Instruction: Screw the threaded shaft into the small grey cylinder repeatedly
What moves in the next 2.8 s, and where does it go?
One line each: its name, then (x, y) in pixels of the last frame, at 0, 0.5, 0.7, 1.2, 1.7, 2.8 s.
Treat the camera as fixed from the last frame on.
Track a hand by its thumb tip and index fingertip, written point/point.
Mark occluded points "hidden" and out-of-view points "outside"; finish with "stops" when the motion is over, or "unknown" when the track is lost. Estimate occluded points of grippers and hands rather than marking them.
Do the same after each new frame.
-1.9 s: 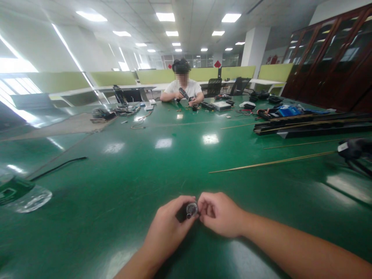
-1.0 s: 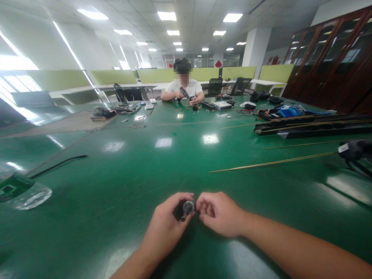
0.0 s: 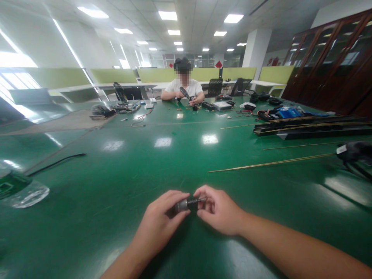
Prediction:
left hand: (186, 209)/(191, 198) (186, 212)/(188, 201) (187, 212)/(190, 202) (188, 213)/(190, 203) (188, 212)/(190, 203) (182, 207)/(183, 197)
right hand: (201, 214)/(194, 201) (198, 215)/(193, 203) (198, 215)/(192, 206) (198, 215)/(193, 208) (197, 214)/(194, 208) (198, 207)/(199, 203)

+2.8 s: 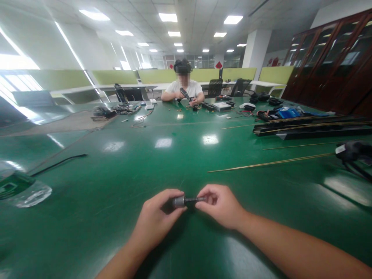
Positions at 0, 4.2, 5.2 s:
grey cylinder with threaded shaft: hidden (137, 214) (186, 203)
left hand: (182, 207)/(183, 197) (160, 221)/(158, 205) (197, 212)/(192, 204)
right hand: (197, 206)/(198, 202) (194, 228)/(196, 220) (197, 228)/(202, 219)

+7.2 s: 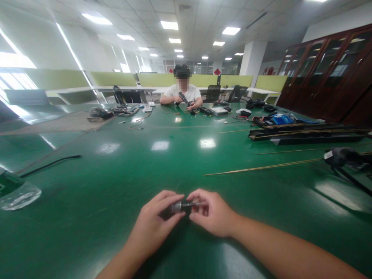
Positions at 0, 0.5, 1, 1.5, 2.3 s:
grey cylinder with threaded shaft: (182, 207) (183, 208) (183, 208) (181, 207) (175, 198)
left hand: (182, 211)/(186, 199) (185, 213)/(189, 202) (184, 212)/(187, 202) (183, 212)/(185, 201) (177, 203)/(175, 193)
right hand: (191, 219)/(187, 204) (191, 218)/(186, 207) (190, 215)/(187, 209) (190, 212)/(189, 208) (194, 193)/(197, 202)

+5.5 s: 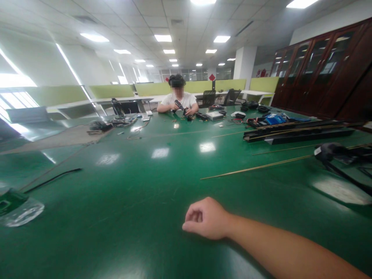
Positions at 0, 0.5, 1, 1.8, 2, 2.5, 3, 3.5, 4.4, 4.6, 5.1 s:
grey cylinder with threaded shaft: hidden hidden (145, 224) (181, 215) (181, 215) (180, 214) (177, 213) (176, 210) (180, 212) stops
right hand: (182, 230)/(186, 226) (182, 231)/(187, 226) (184, 235)/(191, 224) (190, 233)/(197, 225) (188, 234)/(197, 224) (186, 234)/(195, 224) (186, 237)/(188, 226) (186, 226)/(186, 209) (190, 219)/(184, 209) (190, 219)/(183, 211) (190, 219)/(185, 213)

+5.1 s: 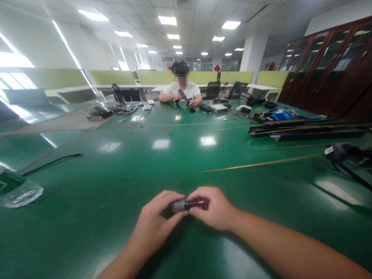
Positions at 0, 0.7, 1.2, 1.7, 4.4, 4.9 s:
left hand: (185, 210)/(185, 201) (183, 209)/(183, 201) (182, 207)/(182, 198) (179, 206)/(179, 196) unknown
right hand: (191, 211)/(186, 205) (191, 210)/(187, 205) (190, 208)/(190, 203) (192, 204)/(193, 201) (186, 223)/(187, 220) (186, 224)/(186, 220)

